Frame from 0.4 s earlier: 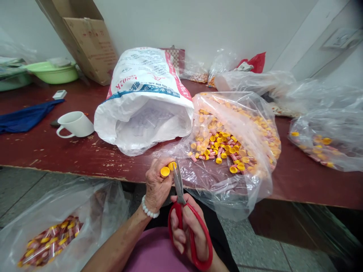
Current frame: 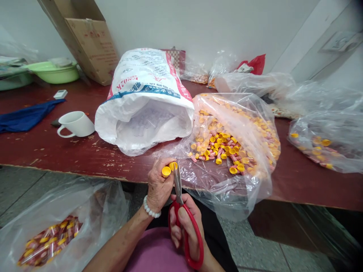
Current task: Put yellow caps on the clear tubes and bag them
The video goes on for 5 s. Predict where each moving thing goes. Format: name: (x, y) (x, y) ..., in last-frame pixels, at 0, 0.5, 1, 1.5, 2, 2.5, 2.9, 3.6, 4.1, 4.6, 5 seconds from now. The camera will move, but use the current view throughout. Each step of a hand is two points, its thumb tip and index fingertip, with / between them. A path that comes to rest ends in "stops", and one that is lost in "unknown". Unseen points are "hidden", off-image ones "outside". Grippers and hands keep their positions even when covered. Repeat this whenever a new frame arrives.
red-handled scissors: (183, 212) (195, 202) (206, 163) (204, 165) stops
pair of yellow-capped tubes: (168, 170) (168, 165) (167, 172) (168, 172) (175, 173) (178, 181) (177, 184) (179, 193) (180, 202) (176, 211) (172, 223)
yellow cap with stem: (174, 166) (173, 161) (173, 168) (175, 168) (180, 171) (185, 179) (188, 184) (191, 194) (189, 202) (187, 213) (182, 224)
left hand: (177, 168)/(181, 161) (184, 166)/(183, 161) (180, 169)/(181, 163) (186, 173)/(182, 166) (190, 175)/(189, 168) (196, 187)/(195, 173) (196, 190)/(197, 177) (197, 197)/(199, 192) (188, 204)/(197, 203) (185, 214)/(195, 211) (183, 223)/(191, 219)
right hand: (185, 204)/(180, 203) (196, 190)/(193, 186) (211, 168)/(212, 155) (208, 166)/(209, 156) (200, 171)/(199, 160) (195, 182)/(193, 182) (198, 188)/(199, 188) (199, 202)/(203, 200) (197, 209)/(201, 207) (190, 218)/(196, 218) (187, 232)/(193, 233)

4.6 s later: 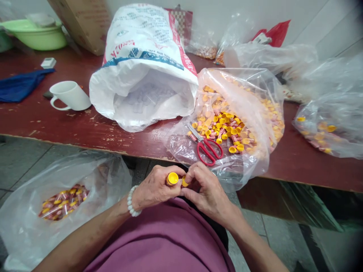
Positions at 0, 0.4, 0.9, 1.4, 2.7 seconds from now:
pair of yellow-capped tubes: (175, 180) (171, 189) (164, 212) (167, 233) (172, 244)
yellow cap with stem: (185, 182) (180, 191) (175, 217) (178, 239) (201, 236)
left hand: (183, 183)/(192, 180) (181, 190)/(188, 187) (176, 212)/(186, 209) (177, 234)/(185, 232) (182, 243)/(191, 242)
right hand: (188, 186)/(193, 185) (185, 197)/(190, 197) (176, 231)/(185, 223) (191, 232)/(185, 233) (218, 226)/(214, 228)

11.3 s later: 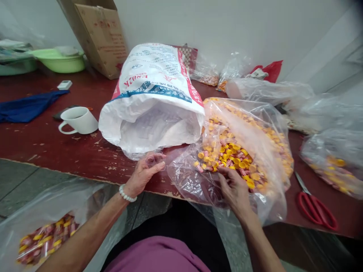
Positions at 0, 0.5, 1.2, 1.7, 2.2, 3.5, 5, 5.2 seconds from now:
clear plastic tube: (155, 159) (155, 163) (171, 176) (188, 189) (188, 189) (190, 200) hidden hidden
yellow cap with pink insert: hidden hidden (218, 165) (195, 181) (191, 182) (192, 195) hidden hidden
left hand: (170, 162)/(171, 157) (158, 165)/(158, 161) (183, 181)/(186, 171) (203, 196)/(203, 190) (202, 194)/(200, 190) (208, 213)/(207, 208) unknown
right hand: (225, 173)/(222, 170) (224, 173)/(219, 170) (223, 167)/(225, 160) (200, 196)/(210, 175) (202, 194)/(210, 175) (192, 211)/(196, 195) (209, 183)/(211, 172) (218, 179)/(220, 169)

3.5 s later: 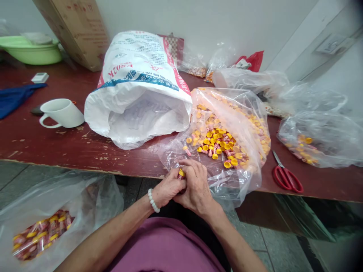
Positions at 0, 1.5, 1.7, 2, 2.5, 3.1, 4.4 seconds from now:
clear plastic tube: hidden hidden hidden hidden hidden (137, 126) (169, 168)
yellow cap with pink insert: hidden hidden hidden hidden hidden (208, 154) (173, 162)
right hand: (183, 187)/(185, 172) (197, 163)/(198, 154) (206, 160)/(208, 152) (207, 160)/(206, 157) (199, 151)/(196, 147) (209, 152)/(211, 149) (202, 147)/(201, 148)

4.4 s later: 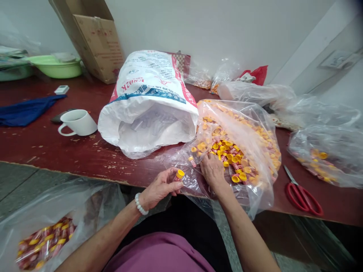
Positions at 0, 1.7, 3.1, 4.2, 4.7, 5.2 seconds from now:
clear plastic tube: (176, 181) (43, 234) hidden hidden hidden hidden
yellow cap with pink insert: (180, 175) (48, 230) hidden hidden hidden hidden
clear plastic tube: hidden hidden hidden (167, 156) (175, 164) (176, 187)
yellow cap with pink insert: hidden hidden (219, 168) (193, 158) (191, 173) (204, 175)
left hand: (189, 183)/(188, 177) (65, 222)/(65, 221) (164, 124)/(160, 126) (176, 163)/(180, 153) (180, 157)/(182, 155) (191, 176)/(195, 174)
right hand: (209, 159)/(208, 160) (219, 169)/(220, 163) (221, 167)/(223, 163) (200, 160)/(203, 153) (195, 176)/(197, 166) (205, 177)/(206, 162)

